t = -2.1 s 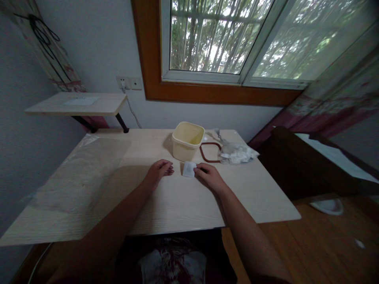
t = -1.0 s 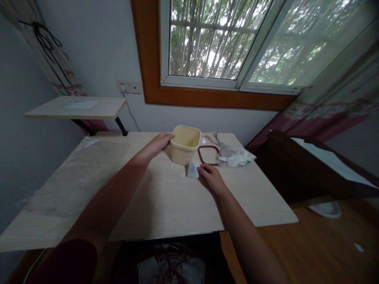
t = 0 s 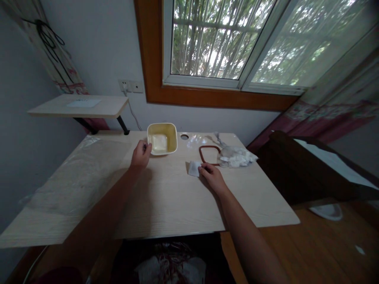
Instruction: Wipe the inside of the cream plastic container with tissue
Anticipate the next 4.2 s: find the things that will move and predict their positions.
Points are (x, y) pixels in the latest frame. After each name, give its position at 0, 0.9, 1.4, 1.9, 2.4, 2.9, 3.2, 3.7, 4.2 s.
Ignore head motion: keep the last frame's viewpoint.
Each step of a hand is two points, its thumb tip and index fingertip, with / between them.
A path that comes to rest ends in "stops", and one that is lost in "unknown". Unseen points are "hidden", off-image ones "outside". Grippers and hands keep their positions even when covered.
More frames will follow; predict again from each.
cream plastic container: (162, 139) (170, 148) (169, 148) (172, 147) stops
white tissue: (194, 169) (187, 165) (167, 162) (165, 165) (173, 161) (165, 164) (170, 162) (173, 160) (172, 160)
left hand: (150, 145)/(147, 148) (162, 160)/(156, 162) stops
right hand: (200, 168)/(199, 168) (193, 168)/(190, 164) (172, 170)/(169, 163) (165, 175)/(166, 163) (172, 170)/(175, 160) (165, 175)/(167, 161) (168, 172)/(173, 160) (171, 170)/(175, 159) (171, 170)/(174, 159)

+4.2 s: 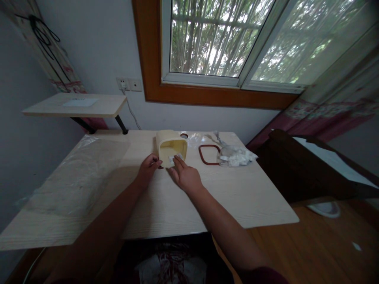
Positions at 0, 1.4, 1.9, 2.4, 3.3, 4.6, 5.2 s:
white tissue: (172, 160) (162, 163) (161, 163) (163, 163) (169, 162) (165, 163) (163, 163)
right hand: (171, 170)/(174, 159) (166, 176)/(166, 161) (163, 175)/(164, 162) (166, 174)/(166, 161) (169, 172)/(171, 160) (167, 173)/(168, 162) (167, 173)/(167, 162)

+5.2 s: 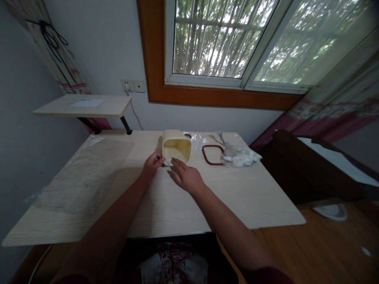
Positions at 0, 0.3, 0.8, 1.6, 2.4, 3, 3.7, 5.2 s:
right hand: (172, 172)/(172, 161) (175, 169)/(176, 159) (173, 171)/(172, 161) (173, 171)/(173, 160) (171, 173)/(171, 161) (172, 171)/(172, 161) (175, 169)/(176, 159) (167, 165)/(168, 162)

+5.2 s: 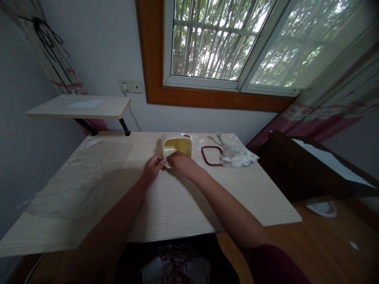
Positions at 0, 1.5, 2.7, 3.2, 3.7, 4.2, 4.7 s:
white tissue: (166, 160) hidden (173, 165) (168, 166) (170, 166) (170, 164) (170, 161)
right hand: (168, 167)/(169, 164) (165, 160)/(168, 158) (183, 174)/(176, 167) (177, 175)/(171, 166) (178, 175)/(172, 167) (176, 174)/(171, 165) (176, 167)/(172, 161)

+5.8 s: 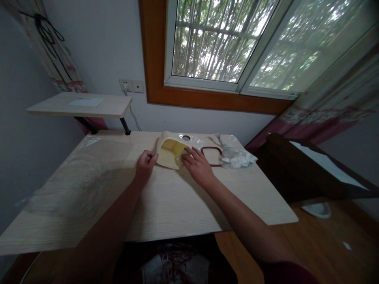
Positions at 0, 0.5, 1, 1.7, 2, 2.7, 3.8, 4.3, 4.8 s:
white tissue: (181, 157) (182, 156) (182, 156) (174, 160) (180, 160) (173, 163) (184, 158) (183, 158) (178, 161)
left hand: (157, 155)/(154, 158) (160, 157)/(157, 161) (161, 157)/(159, 162) (164, 159)/(162, 165) (164, 159)/(162, 164) (169, 162)/(165, 166) stops
right hand: (184, 163)/(179, 161) (186, 164)/(181, 159) (179, 171)/(177, 160) (173, 171)/(170, 161) (178, 169)/(178, 161) (172, 174)/(169, 163) (182, 170)/(179, 159) (181, 171)/(178, 159) (177, 173)/(173, 161)

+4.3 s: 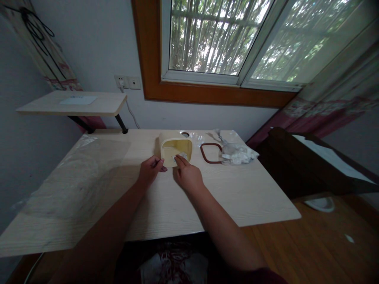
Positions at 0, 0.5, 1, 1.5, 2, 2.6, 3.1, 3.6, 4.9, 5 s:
white tissue: (181, 156) (176, 159) (176, 159) (182, 156) (175, 159) (170, 162) (176, 159) (182, 155) stops
right hand: (179, 169)/(176, 157) (175, 172)/(170, 159) (175, 171)/(172, 158) (178, 169)/(175, 158) (174, 171)/(172, 158) (172, 173)/(168, 160) (176, 171)/(174, 158) (179, 169)/(177, 157) stops

